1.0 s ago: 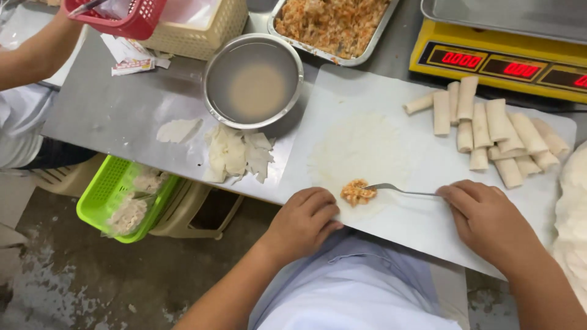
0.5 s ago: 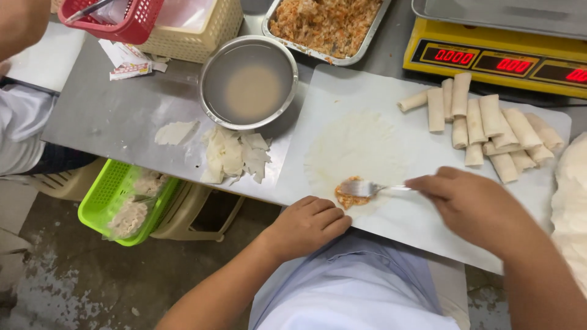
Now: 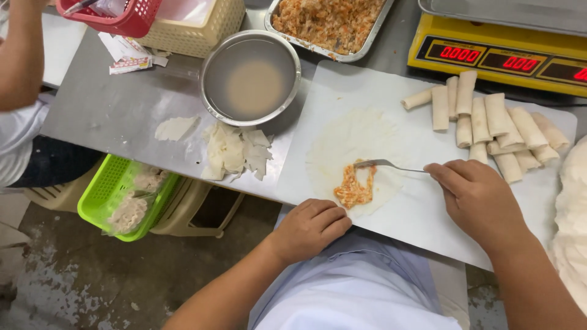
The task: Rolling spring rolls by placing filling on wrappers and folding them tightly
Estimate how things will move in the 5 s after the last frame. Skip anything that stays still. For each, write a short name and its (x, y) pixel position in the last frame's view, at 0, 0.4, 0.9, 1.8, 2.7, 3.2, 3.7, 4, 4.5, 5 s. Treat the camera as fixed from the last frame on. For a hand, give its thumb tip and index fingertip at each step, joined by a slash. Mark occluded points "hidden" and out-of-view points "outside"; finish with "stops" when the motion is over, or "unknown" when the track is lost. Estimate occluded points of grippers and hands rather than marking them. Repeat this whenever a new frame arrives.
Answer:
metal fork: (397, 168) (391, 175) (383, 204) (388, 201) (369, 38) stops
round spring roll wrapper: (356, 160) (356, 160) (356, 160) (356, 160) (356, 160) (357, 160) (358, 150) (357, 144) (359, 154) (357, 147)
left hand: (341, 220)/(347, 221) (339, 220)/(344, 222) (332, 198)/(342, 184) (338, 181)/(355, 166) (343, 208)/(343, 203) (343, 173)/(347, 165) (342, 170)/(346, 157) (349, 174)/(356, 163) (345, 178)/(349, 178) (337, 159)/(332, 154)
right hand: (441, 179)/(429, 171) (436, 196)/(421, 182) (428, 228)/(413, 207) (415, 222)/(397, 200) (374, 214)/(368, 207) (375, 175)/(375, 173) (373, 167)/(375, 164) (358, 171)/(359, 164) (366, 187)/(366, 181) (385, 157)/(380, 151)

